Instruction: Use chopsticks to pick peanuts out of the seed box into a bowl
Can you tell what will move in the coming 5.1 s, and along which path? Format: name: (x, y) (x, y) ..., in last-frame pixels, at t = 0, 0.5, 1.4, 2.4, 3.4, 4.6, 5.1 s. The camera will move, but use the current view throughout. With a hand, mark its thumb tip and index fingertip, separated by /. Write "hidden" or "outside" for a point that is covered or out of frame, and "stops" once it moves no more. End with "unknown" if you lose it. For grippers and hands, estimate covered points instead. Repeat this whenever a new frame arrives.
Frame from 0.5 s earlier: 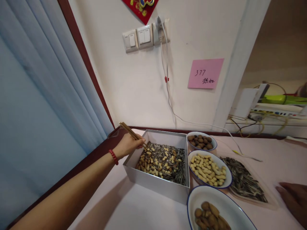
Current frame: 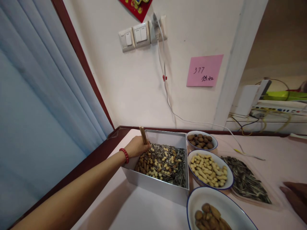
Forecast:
pair of wooden chopsticks: (145, 140) (133, 133) (143, 139) (156, 138) (173, 128) (152, 137) (174, 129)
peanut in shell: hidden hidden hidden hidden hidden (173, 155) (200, 149)
left hand: (151, 146)/(150, 149) (146, 133)/(148, 134) (158, 144)/(157, 146) (165, 146)/(164, 149) (192, 133)/(193, 134) (163, 140)/(165, 143) (191, 134)/(192, 136)

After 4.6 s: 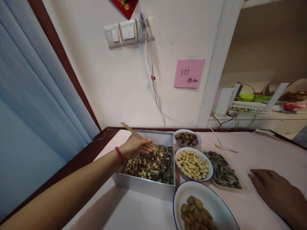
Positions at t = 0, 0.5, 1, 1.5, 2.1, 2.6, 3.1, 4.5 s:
pair of wooden chopsticks: (141, 138) (162, 129) (136, 133) (146, 143) (136, 134) (156, 129) (148, 139) (135, 130)
peanut in shell: (161, 155) (185, 147) hidden hidden hidden hidden hidden hidden
left hand: (152, 140)/(153, 143) (177, 134)/(178, 135) (154, 138)/(154, 139) (158, 151)/(158, 152) (148, 135)/(150, 137) (170, 131)/(172, 134) (161, 148)/(161, 150) (144, 131)/(146, 133)

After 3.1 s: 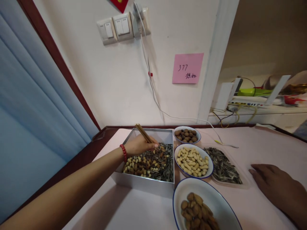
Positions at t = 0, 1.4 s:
pair of wooden chopsticks: (146, 137) (133, 129)
left hand: (159, 146)/(160, 148) (143, 129)/(144, 131)

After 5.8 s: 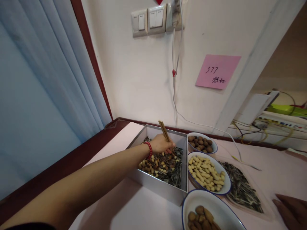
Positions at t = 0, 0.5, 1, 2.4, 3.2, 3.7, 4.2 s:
pair of wooden chopsticks: (166, 136) (160, 133) (172, 126) (157, 133) (151, 125) (180, 130) (147, 124)
peanut in shell: hidden (176, 150) (198, 149) hidden hidden hidden hidden
left hand: (176, 146)/(175, 148) (169, 137)/(170, 139) (186, 131)/(188, 134) (169, 144)/(167, 145) (161, 129)/(161, 131) (201, 141)/(197, 144) (161, 132)/(157, 133)

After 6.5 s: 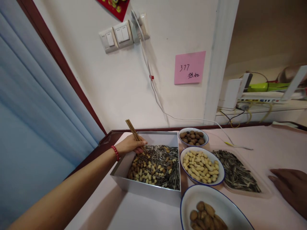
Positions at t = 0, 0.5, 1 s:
left hand: (150, 143)/(146, 144) (152, 146)/(148, 147) (144, 136)/(146, 139)

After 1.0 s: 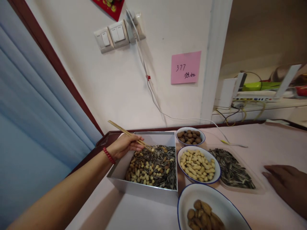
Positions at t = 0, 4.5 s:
pair of wooden chopsticks: (130, 135) (136, 141)
left hand: (141, 137)/(143, 139) (147, 149)/(144, 153)

